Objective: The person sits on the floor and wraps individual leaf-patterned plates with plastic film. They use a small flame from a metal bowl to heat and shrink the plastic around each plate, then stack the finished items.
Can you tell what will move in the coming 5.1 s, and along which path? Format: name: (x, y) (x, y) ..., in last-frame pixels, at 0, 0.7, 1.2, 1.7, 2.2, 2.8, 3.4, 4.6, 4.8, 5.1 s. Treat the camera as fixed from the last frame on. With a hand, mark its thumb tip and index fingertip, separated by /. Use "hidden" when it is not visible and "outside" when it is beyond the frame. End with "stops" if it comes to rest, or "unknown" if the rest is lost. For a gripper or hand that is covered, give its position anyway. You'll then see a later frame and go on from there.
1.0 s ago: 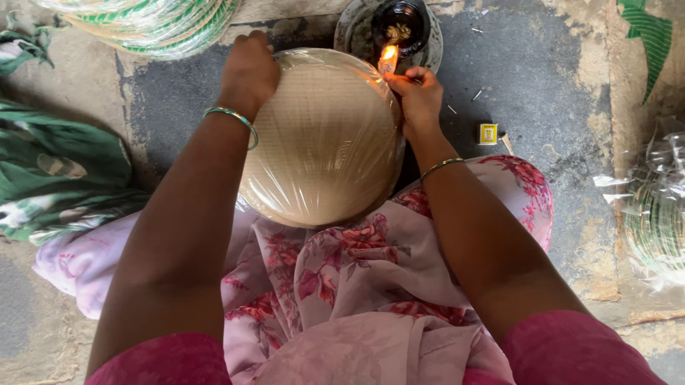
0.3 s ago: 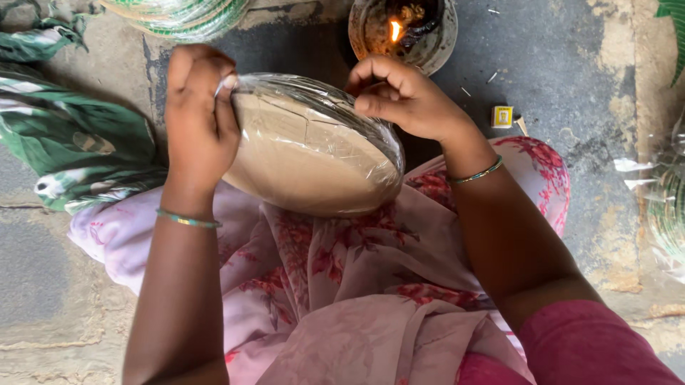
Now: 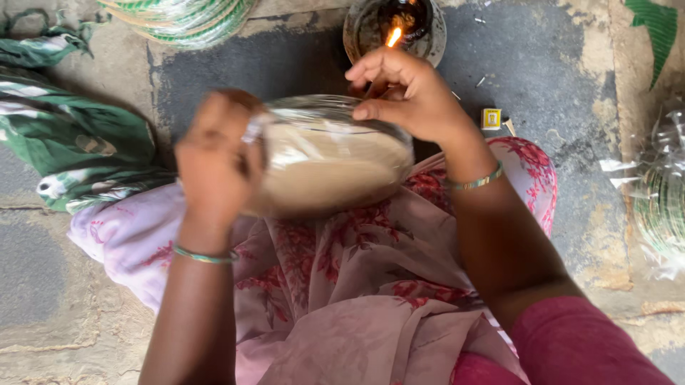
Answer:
plastic-wrapped pack of green leaf-patterned plates: (319, 155) (349, 116) (323, 126) (285, 127) (274, 155) (250, 113) (281, 89) outside (298, 72) (314, 101)
left hand: (257, 125)/(262, 111) (236, 134)/(264, 134) (275, 148)/(254, 144) (228, 150)/(215, 136) (248, 196)/(180, 151) (227, 182)/(190, 157) (257, 169)/(265, 165) (139, 74)/(117, 51) (180, 50)/(165, 27) (222, 52)/(216, 49)
right hand: (355, 119)/(348, 84) (407, 32)/(400, 36) (390, 66)/(392, 70) (372, 83)/(375, 77) (376, 93)/(372, 76) (341, 162)/(344, 160) (355, 136)/(360, 132) (410, 53)/(406, 55) (397, 40)/(393, 38) (389, 52)/(387, 45)

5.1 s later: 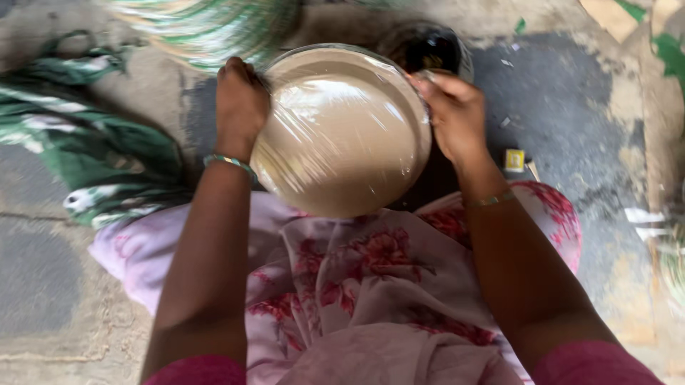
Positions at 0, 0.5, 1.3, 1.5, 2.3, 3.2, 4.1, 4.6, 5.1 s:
plastic-wrapped pack of green leaf-patterned plates: (340, 130) (352, 155) (350, 189) (356, 173) (344, 148) outside outside hidden hidden
pack of green leaf-patterned plates in loose plastic: outside outside outside outside outside outside (416, 25) (461, 132) (161, 344)
left hand: (255, 77)/(249, 74) (280, 94)/(277, 98) (371, 132)/(360, 125) (300, 91)/(287, 88) (290, 142)/(269, 140) outside unknown
right hand: (421, 89)/(419, 82) (420, 98)/(434, 94) (388, 140)/(380, 131) (403, 106)/(399, 105) (417, 93)/(414, 95) (393, 112)/(390, 102) (355, 175)/(350, 162) (569, 81)/(499, 81) (338, 243)/(322, 175)

